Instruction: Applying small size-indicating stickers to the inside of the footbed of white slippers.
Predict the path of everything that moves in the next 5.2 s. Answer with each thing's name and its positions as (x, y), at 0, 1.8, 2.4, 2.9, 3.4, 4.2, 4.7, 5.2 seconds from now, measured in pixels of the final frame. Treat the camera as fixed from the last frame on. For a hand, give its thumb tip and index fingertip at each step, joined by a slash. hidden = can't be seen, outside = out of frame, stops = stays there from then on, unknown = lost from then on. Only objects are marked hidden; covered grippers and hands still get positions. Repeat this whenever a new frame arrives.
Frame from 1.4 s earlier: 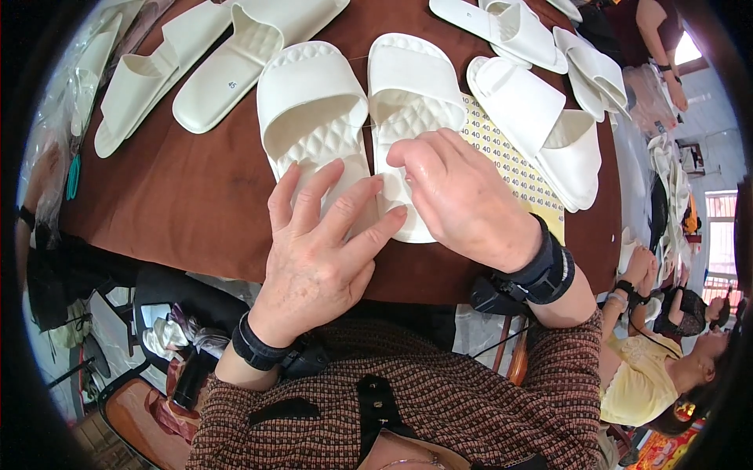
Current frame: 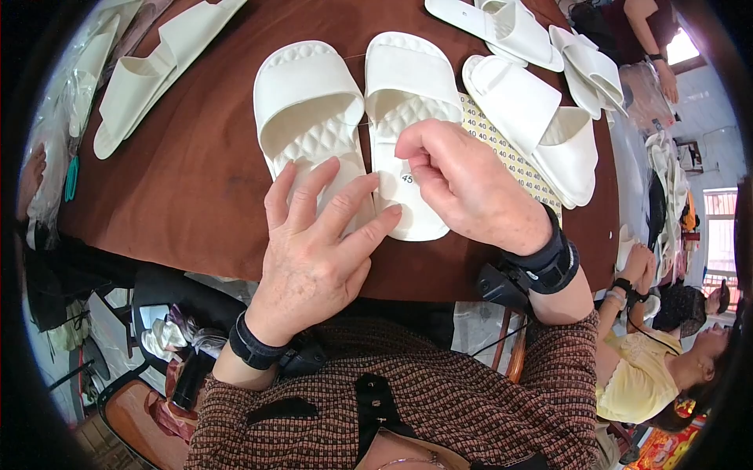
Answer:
round size 45 sticker: (407, 177) (436, 165) (440, 166) (438, 166) (438, 165) (447, 159) (442, 162) (445, 151)
right hand: (420, 166)/(411, 150) (448, 154)/(437, 141) (466, 145)/(448, 141) (465, 148)/(449, 146) (464, 148)/(447, 147) (462, 140)/(444, 141) (451, 154)/(451, 151) (457, 150)/(453, 144)

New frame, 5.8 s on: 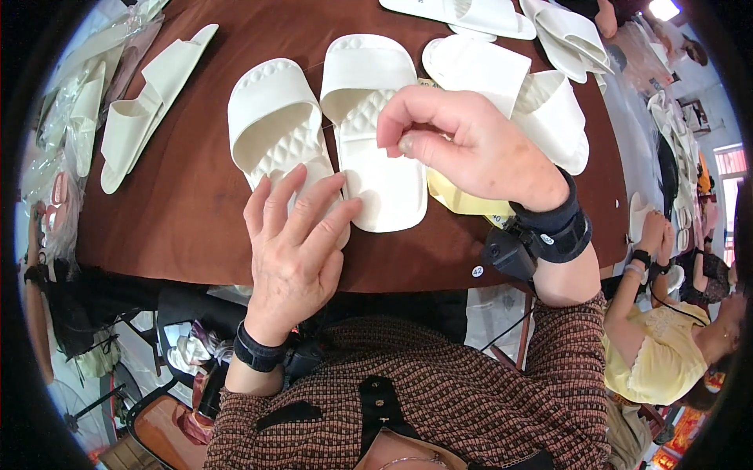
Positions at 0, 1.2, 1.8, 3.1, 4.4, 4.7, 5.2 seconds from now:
round size 40 sticker: hidden hidden (546, 182) hidden (424, 152) (385, 148) (381, 155)
left hand: (324, 243)/(350, 203) (345, 242)/(376, 206) (499, 264)/(520, 222) (507, 258)/(524, 211) (390, 257)/(396, 217) (345, 227)/(343, 196) (381, 223)/(381, 191)
right hand: (404, 149)/(386, 145) (525, 150)/(515, 141) (551, 192)/(551, 179) unknown

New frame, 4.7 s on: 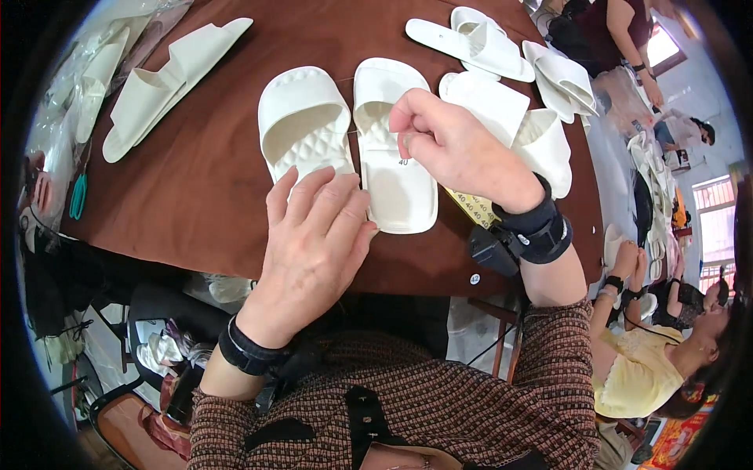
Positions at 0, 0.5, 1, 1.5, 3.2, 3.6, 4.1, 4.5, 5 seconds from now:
white slipper marked 38: (308, 148) (313, 146) (311, 146) (311, 146) (315, 158) (309, 160) (302, 158) (287, 138) (261, 102)
white quilted slipper: (393, 143) (393, 142) (392, 143) (392, 144) (399, 138) (396, 139) (406, 136) (395, 146) (362, 140)
left hand: (359, 228)/(364, 198) (391, 229)/(397, 198) (386, 229)/(401, 193) (386, 229)/(401, 192) (264, 179)/(266, 152) (258, 144)/(260, 100) (253, 140)/(261, 84) (231, 145)/(238, 73) (224, 135)/(216, 68)
right hand: (409, 138)/(400, 127) (409, 143)/(401, 131) (411, 144)/(400, 131) (409, 144)/(400, 131) (432, 126)/(419, 120) (420, 112)/(422, 74) (451, 112)/(430, 73) (446, 118)/(430, 70) (406, 133)/(398, 75)

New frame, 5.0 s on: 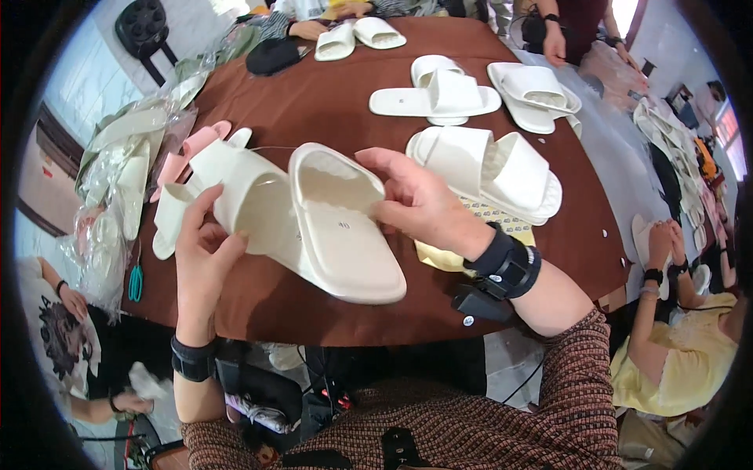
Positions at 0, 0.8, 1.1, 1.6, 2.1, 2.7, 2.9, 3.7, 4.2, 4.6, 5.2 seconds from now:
white slipper marked 38: (259, 211) (359, 8) outside (487, 78) stops
white quilted slipper: (344, 223) (389, 63) (466, 52) (550, 100) stops
white slipper marked 40: (173, 215) (173, 215) (173, 215) (173, 215) (185, 212) (196, 201) (214, 204) (263, 198) (255, 204) (281, 258) (304, 266)
white slipper marked 40: (218, 155) (218, 155) (218, 155) (218, 155) (218, 155) (227, 166) (256, 171) (332, 184) (372, 165) (411, 230) (391, 247)
left hand: (239, 240)/(220, 191) (306, 10)/(309, 7) outside (310, 103)/(305, 92) (158, 207)/(156, 213) (184, 185)/(174, 187) (191, 179)/(186, 173) (231, 184)/(227, 161) (194, 201)/(190, 167) (221, 231)/(239, 182) (280, 241)/(295, 203)
right hand: (373, 210)/(355, 161) (389, 158)/(380, 139) (378, 175)/(368, 155) (389, 177)/(377, 161) (392, 185)/(380, 171) (390, 188)/(376, 174) (389, 191)/(375, 176) (400, 148)/(375, 142) (448, 119)/(430, 117) (440, 119)/(423, 115) (415, 137)/(403, 131)

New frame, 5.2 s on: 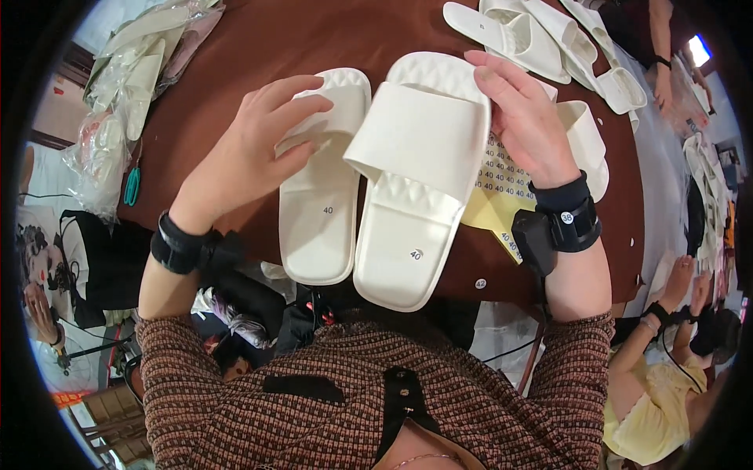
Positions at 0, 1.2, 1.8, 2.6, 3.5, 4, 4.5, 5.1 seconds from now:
white slipper marked 40: (320, 182) (312, 168) (305, 179) (305, 180) (306, 178) (308, 179) (306, 172) (314, 162)
white slipper marked 40: (419, 179) (408, 172) (412, 172) (414, 173) (411, 172) (412, 173) (410, 168) (408, 162)
round size 40 sticker: (416, 254) (416, 254) (416, 254) (434, 216) (402, 212) (407, 212) (408, 201) hidden
left hand: (296, 149)/(324, 108) (391, 285)/(399, 238) (396, 281)/(407, 238) (399, 282)/(408, 239) (397, 283)/(398, 242) (397, 283)/(399, 242) (395, 279)/(396, 238) (383, 275)/(391, 233)
right hand: (482, 69)/(467, 58) (456, 93)/(458, 60) (453, 216)/(444, 180) (449, 212)/(436, 188) (416, 203)/(398, 184) (416, 196)/(407, 175) (417, 186)/(408, 165) (401, 187)/(394, 166)

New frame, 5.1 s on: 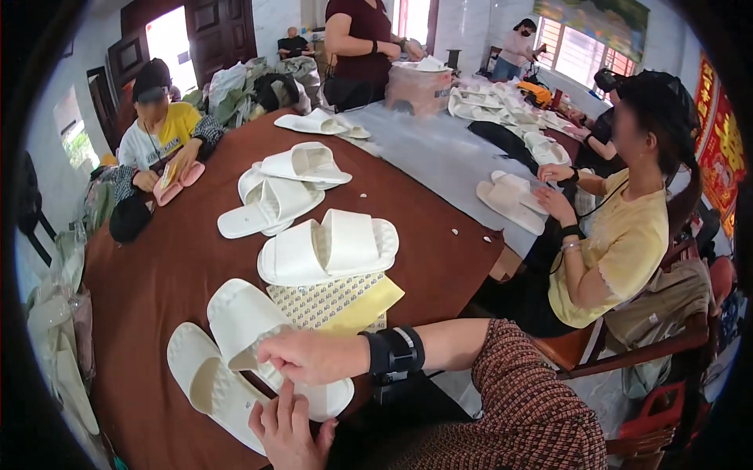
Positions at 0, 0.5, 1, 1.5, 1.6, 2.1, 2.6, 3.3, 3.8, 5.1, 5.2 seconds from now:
white slipper marked 40: (271, 347) (268, 345) (271, 346) (274, 345) (275, 348) (277, 348) (278, 350) (282, 345) (287, 343) (255, 338) (255, 335)
left hand: (327, 422)/(299, 395) (325, 419)/(298, 392) (325, 423)/(301, 396) (333, 418)/(305, 395) (333, 419)/(306, 397) (288, 433)/(275, 426) (252, 432)/(235, 417) (236, 415)/(217, 396) (237, 413)/(206, 389) (245, 414)/(210, 394) (244, 415)/(209, 394)
right hand: (280, 364)/(264, 357) (279, 361)/(260, 352) (281, 360)/(262, 353) (293, 356)/(270, 348) (294, 354)/(270, 345) (289, 346)/(273, 339) (295, 317)/(281, 312) (293, 319)/(281, 297) (289, 308)/(270, 289) (237, 367)/(216, 351) (235, 364)/(218, 347)

